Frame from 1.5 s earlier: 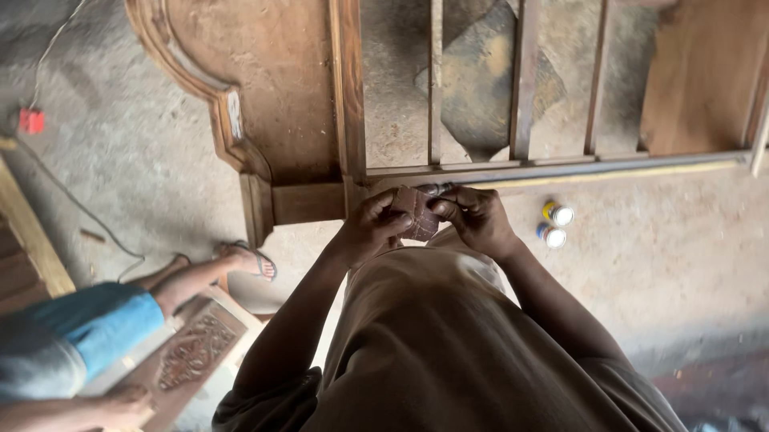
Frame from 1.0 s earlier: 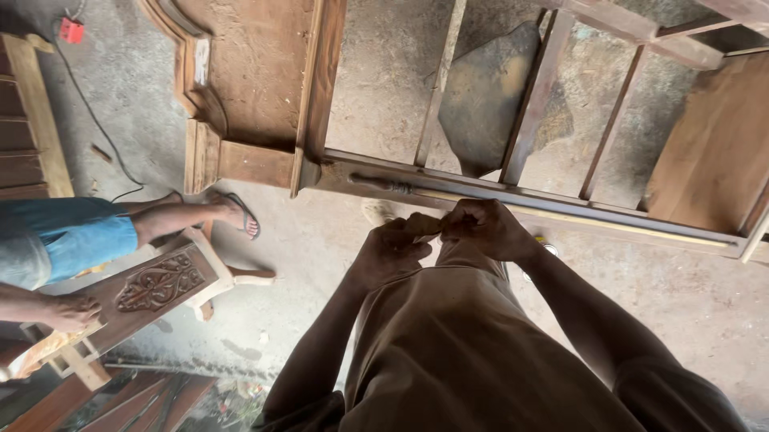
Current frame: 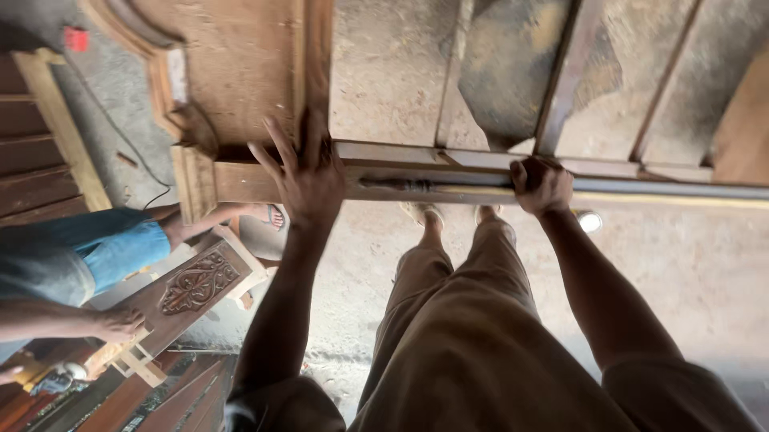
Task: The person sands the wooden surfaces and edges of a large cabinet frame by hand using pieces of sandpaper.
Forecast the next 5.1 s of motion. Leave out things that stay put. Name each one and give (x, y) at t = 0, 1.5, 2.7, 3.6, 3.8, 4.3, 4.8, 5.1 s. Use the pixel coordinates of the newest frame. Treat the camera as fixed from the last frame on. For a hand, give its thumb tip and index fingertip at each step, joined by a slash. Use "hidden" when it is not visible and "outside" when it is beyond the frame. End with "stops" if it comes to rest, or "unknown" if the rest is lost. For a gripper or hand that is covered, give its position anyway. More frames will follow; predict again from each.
folded brown sandpaper: (324, 150) (315, 135) hidden outside outside outside (320, 0) hidden
left hand: (337, 140)/(328, 120) (324, 140)/(320, 102) (321, 94)/(320, 50) (336, 11)/outside (326, 111)/(322, 92) (344, 42)/(343, 16) (353, 9)/outside (347, 59)/(348, 31)

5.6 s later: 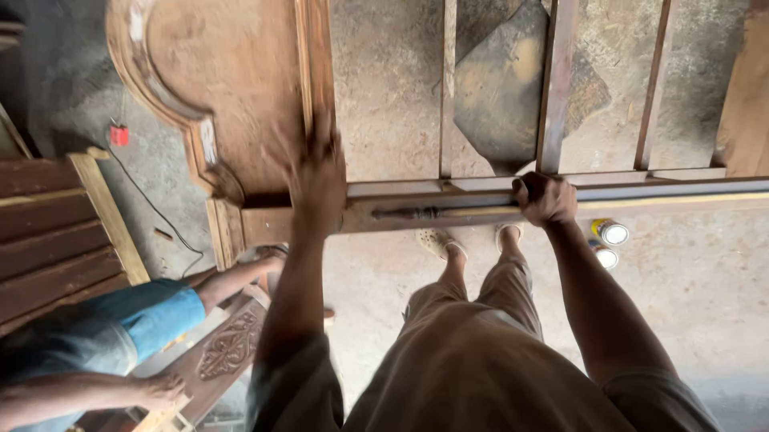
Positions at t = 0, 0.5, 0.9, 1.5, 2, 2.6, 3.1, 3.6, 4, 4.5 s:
folded brown sandpaper: hidden hidden hidden (301, 1) (303, 11) (317, 155) (361, 153) hidden hidden hidden
dark metal hand scraper: hidden hidden hidden outside outside outside (256, 174) (251, 122) stops
left hand: (336, 127)/(333, 101) (325, 111)/(323, 98) (319, 131)/(321, 112) (305, 23)/outside (317, 27)/outside (336, 157)/(323, 134) (372, 155)/(372, 139) (320, 56)/(308, 22) (317, 31)/outside outside
right hand: (516, 176)/(520, 180) (511, 178)/(514, 182) (512, 175)/(515, 181) (514, 185)/(517, 191) outside outside (240, 155)/(267, 141) outside outside outside

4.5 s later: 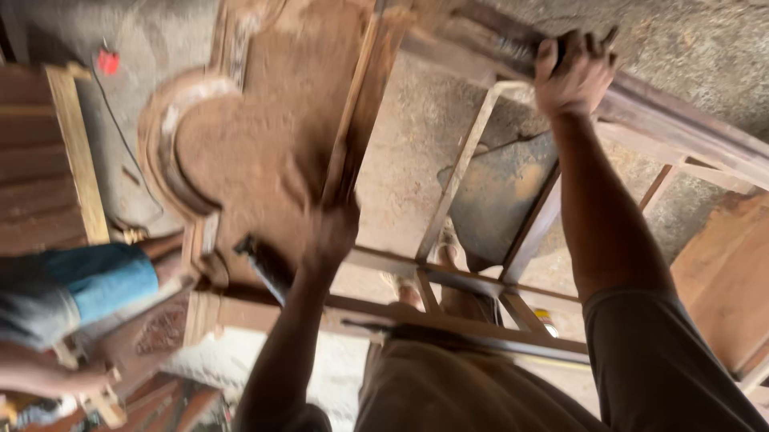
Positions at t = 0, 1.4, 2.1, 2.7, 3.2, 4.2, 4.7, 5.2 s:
folded brown sandpaper: hidden (385, 49) (386, 57) (386, 65) (368, 76) (372, 84) (389, 61) (389, 84)
left hand: (350, 162)/(354, 128) (393, 83)/(401, 65) (359, 148)/(367, 109) (379, 85)/(405, 54) (366, 86)/(386, 52) (370, 99)/(384, 65) (389, 85)/(401, 49) (397, 80)/(410, 46)
right hand: (554, 36)/(562, 46) (556, 49)/(564, 56) (553, 53)/(559, 62) (558, 52)/(566, 57) (547, 50)/(551, 60) (548, 61)/(558, 58) (554, 56)/(561, 62) (553, 53)/(568, 53)

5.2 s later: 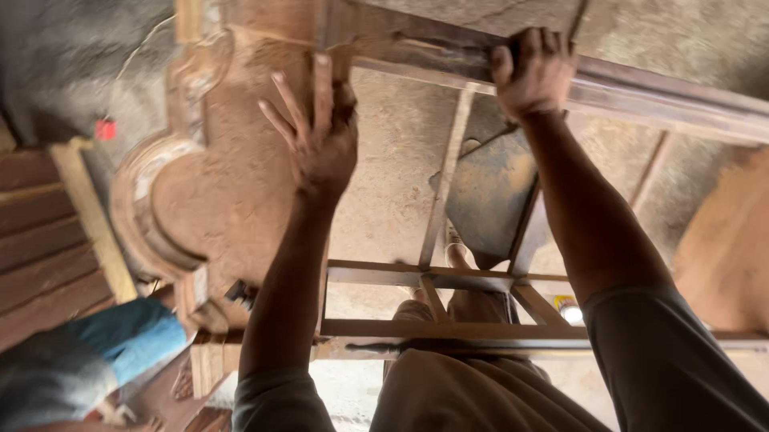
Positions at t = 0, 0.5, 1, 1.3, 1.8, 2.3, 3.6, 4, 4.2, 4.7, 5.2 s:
folded brown sandpaper: (341, 98) (346, 65) (341, 101) (326, 126) (331, 66) hidden hidden hidden hidden (327, 343) (362, 329)
left hand: (350, 91)/(353, 58) (349, 85)/(353, 56) (347, 90)/(353, 63) (336, 91)/(336, 61) (329, 90)/(326, 66) (332, 135)/(337, 105) (338, 152)/(334, 122) (334, 235)/(336, 213) (323, 214)/(324, 194) (339, 343)/(344, 324) (347, 340)/(356, 326)
right hand: (510, 38)/(529, 35) (512, 46)/(521, 50) (512, 39)/(529, 39) (513, 38)/(534, 28) (505, 35)/(526, 27) (504, 45)/(519, 29) (514, 39)/(530, 34) (508, 46)/(529, 15) (520, 65)/(541, 41) (475, 73)/(481, 50) (377, 326)/(376, 309)

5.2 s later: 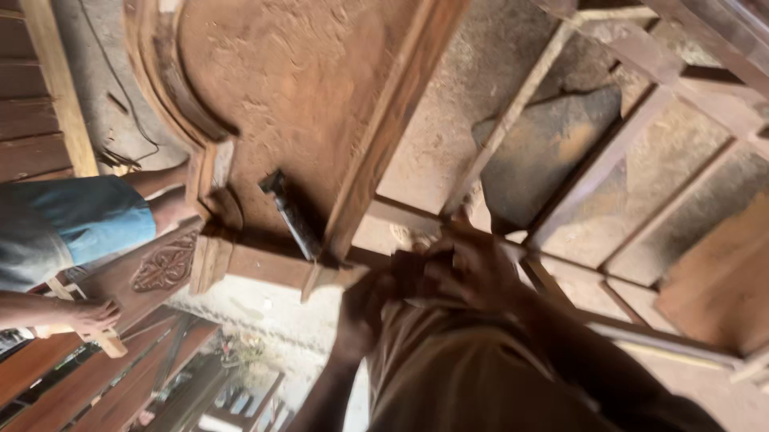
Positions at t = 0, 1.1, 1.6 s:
folded brown sandpaper: (411, 271) (305, 282) (387, 185)
left hand: (394, 280)/(405, 267) (289, 286)/(295, 271) outside
right hand: (429, 272)/(430, 253) (296, 295)/(313, 276) (382, 172)/(384, 175)

